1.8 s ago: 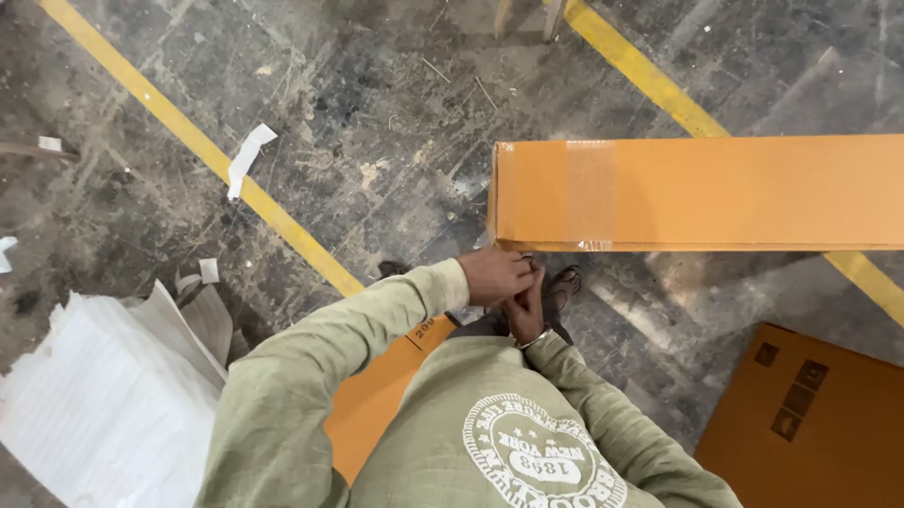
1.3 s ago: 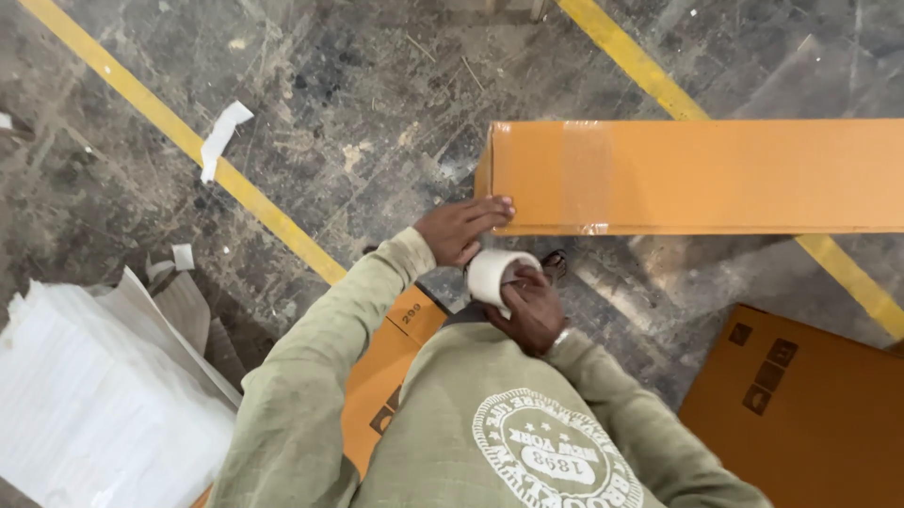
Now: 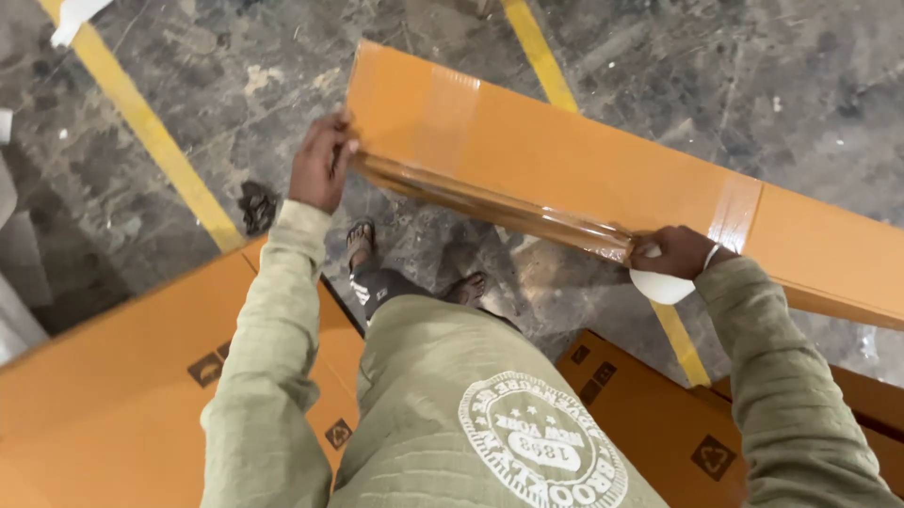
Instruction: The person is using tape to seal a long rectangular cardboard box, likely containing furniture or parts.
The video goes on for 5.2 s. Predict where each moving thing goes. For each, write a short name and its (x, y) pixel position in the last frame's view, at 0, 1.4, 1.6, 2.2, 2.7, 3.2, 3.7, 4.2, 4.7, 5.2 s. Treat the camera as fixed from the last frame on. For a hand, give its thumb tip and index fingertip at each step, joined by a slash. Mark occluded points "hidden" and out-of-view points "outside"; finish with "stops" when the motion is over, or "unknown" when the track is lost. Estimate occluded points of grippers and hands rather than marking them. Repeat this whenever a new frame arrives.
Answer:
roll of clear tape: (661, 277) (676, 240) (674, 236) (668, 236) (639, 216) (667, 258) (884, 326) outside outside (896, 344)
long orange cardboard box: (650, 205) (634, 146) (688, 214) (784, 259) (784, 259) (784, 259) (885, 236) outside outside outside
left hand: (355, 146)/(350, 144) (354, 114)/(314, 114) (441, 150)/(399, 146) (473, 128)/(411, 134) (487, 143)/(444, 146) (538, 166)/(504, 162) (563, 158)/(538, 145) (794, 115)/(781, 89) (788, 117)/(770, 93) (624, 146)/(599, 132)
right hand: (635, 263)/(635, 254) (631, 193)/(637, 240) (629, 189)/(634, 241) (627, 194)/(629, 238) (613, 182)/(607, 210) (684, 264)/(666, 232) (891, 346)/(885, 298) outside outside (880, 340)/(866, 329)

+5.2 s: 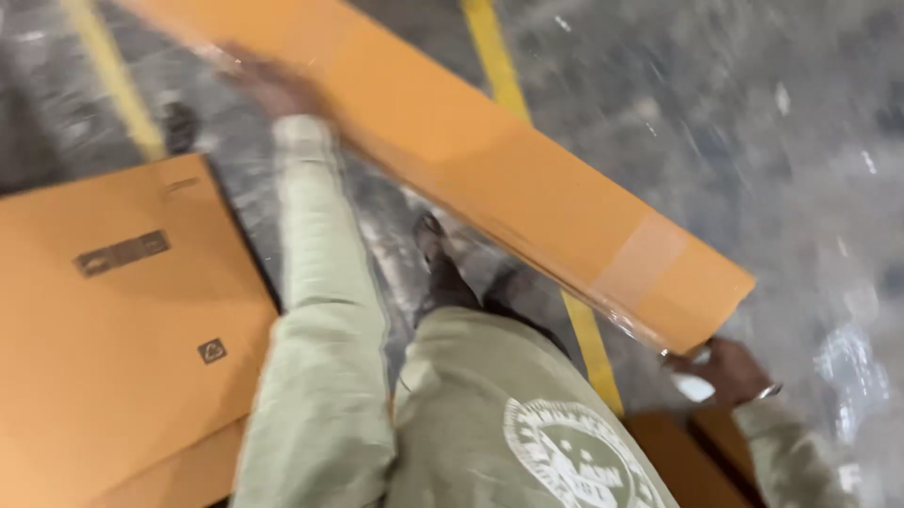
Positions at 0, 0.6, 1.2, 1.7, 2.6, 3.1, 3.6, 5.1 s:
roll of clear tape: (692, 375) (485, 268) (483, 274) (596, 189) (568, 94) (586, 127) (592, 125) (474, 104)
long orange cardboard box: (452, 155) (242, 189) (344, 280) (363, 226) (377, 103) (366, 124) outside (679, 46)
left hand: (355, 60)/(320, 37) (422, 185)/(386, 164) (459, 259)/(465, 231) (513, 270)/(491, 234) (510, 209)/(499, 201) (505, 209)/(489, 215) (589, 124)/(542, 169) (544, 101)/(526, 114)
right hand: (669, 365)/(675, 351) (470, 263)/(475, 251) (476, 287)/(470, 263) (557, 231)/(587, 206) (564, 165)/(575, 106) (590, 148)/(571, 137) (607, 112)/(568, 126) (505, 126)/(497, 136)

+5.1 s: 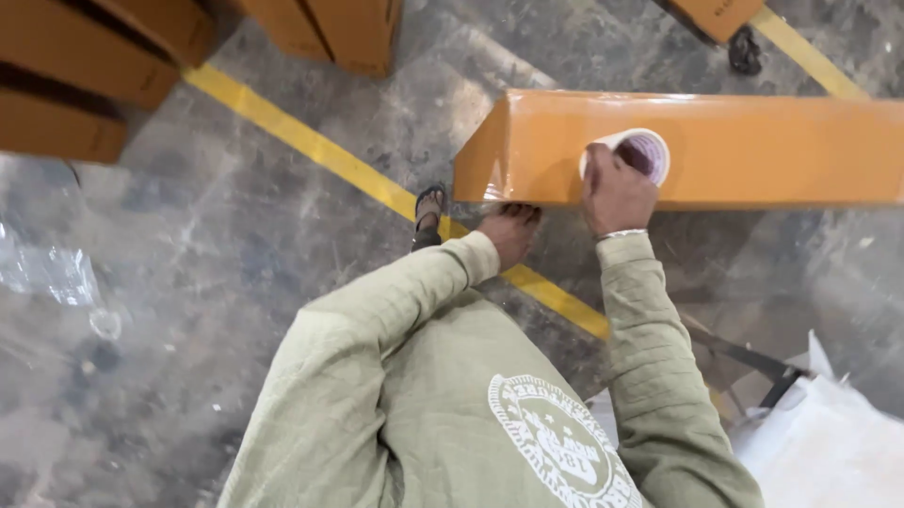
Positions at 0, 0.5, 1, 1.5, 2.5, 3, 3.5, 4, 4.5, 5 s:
roll of clear tape: (629, 159) (625, 165) (620, 152) (613, 145) outside outside outside outside outside outside
long orange cardboard box: (706, 151) (727, 163) (718, 160) (801, 170) (679, 207) (745, 184) (724, 207) (736, 210) (693, 221) (610, 118)
left hand: (524, 238)/(530, 221) (507, 187)/(536, 190) (559, 191)/(532, 182) (540, 86)/(531, 72) (487, 69)/(488, 66) unknown
right hand: (591, 165)/(591, 155) (590, 160)/(590, 152) (587, 151)/(586, 142) (573, 159)/(576, 137) outside outside outside outside outside outside

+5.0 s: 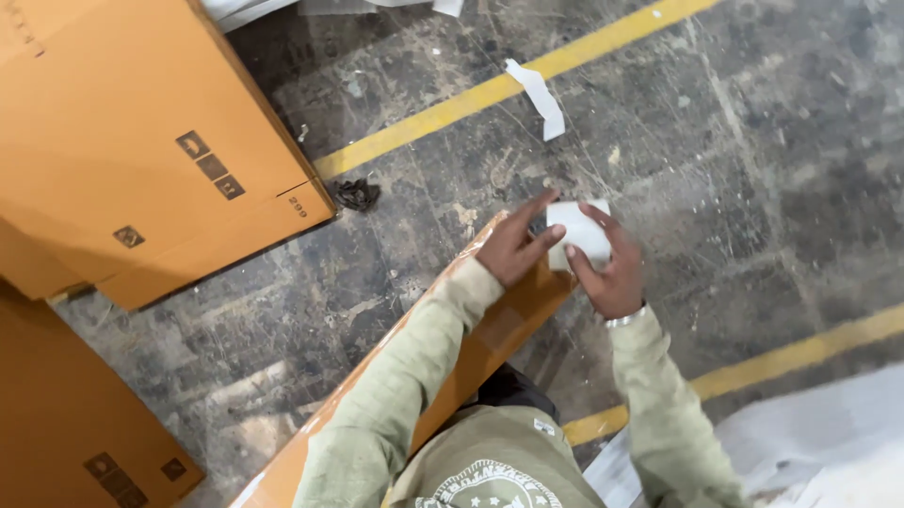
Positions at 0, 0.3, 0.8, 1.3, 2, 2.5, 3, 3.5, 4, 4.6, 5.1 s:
roll of clear tape: (578, 234) (499, 298) (324, 406) outside outside outside outside outside outside outside outside
left hand: (559, 230)/(554, 193) (499, 313)/(478, 267) (305, 406)/(303, 396) outside outside outside outside outside outside outside outside
right hand: (570, 251)/(581, 211) (510, 320)/(500, 276) (348, 429)/(323, 340) outside outside outside outside outside outside outside outside

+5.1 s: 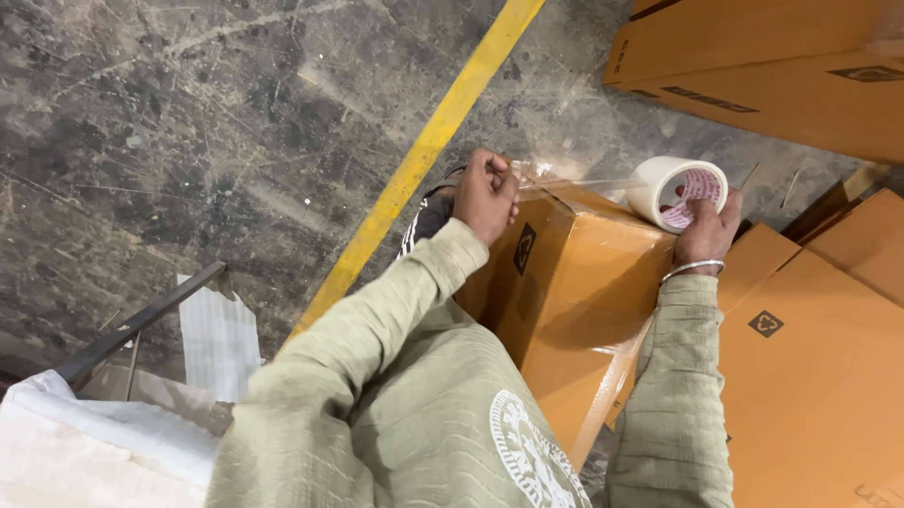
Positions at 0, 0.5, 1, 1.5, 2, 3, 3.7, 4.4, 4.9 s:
roll of clear tape: (678, 193) (681, 193) (685, 193) (688, 195) (684, 190) (710, 210) (692, 309) (636, 358) outside
long orange cardboard box: (576, 310) (576, 310) (576, 310) (576, 310) (576, 310) (566, 335) (571, 319) (517, 454) (456, 429)
left hand: (518, 176)/(504, 171) (525, 206)/(511, 207) (549, 237)/(536, 240) (605, 177)/(575, 144) (589, 251)/(541, 198) (617, 245)/(600, 176) (623, 259)/(634, 226) (710, 270)/(672, 242) (691, 214)/(670, 195)
right hand: (700, 201)/(707, 186) (703, 201)/(709, 186) (704, 203)/(711, 191) (711, 202)/(717, 190) (706, 197)/(719, 190) (738, 205)/(746, 177) (699, 314)/(714, 289) (655, 366)/(671, 343) outside

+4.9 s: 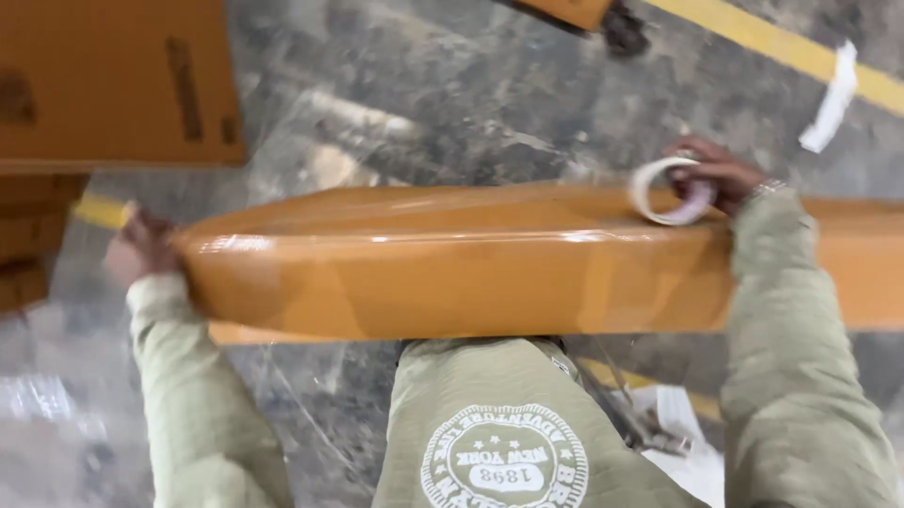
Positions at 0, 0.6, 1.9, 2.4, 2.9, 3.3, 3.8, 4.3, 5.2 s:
roll of clear tape: (671, 192) (648, 220) outside outside outside outside outside (879, 377) (862, 352)
long orange cardboard box: (551, 268) (646, 298) (733, 267) (755, 262) (877, 283) outside outside outside (875, 279)
left hand: (143, 214)/(155, 223) (620, 332)/(642, 306) (630, 311)/(639, 278) (669, 305)/(676, 277) (839, 267)/(786, 252) outside outside outside (796, 234)/(778, 200)
right hand: (679, 169)/(670, 150) (665, 212)/(657, 186) outside outside outside outside outside (902, 377)/(896, 375) outside/(888, 346)

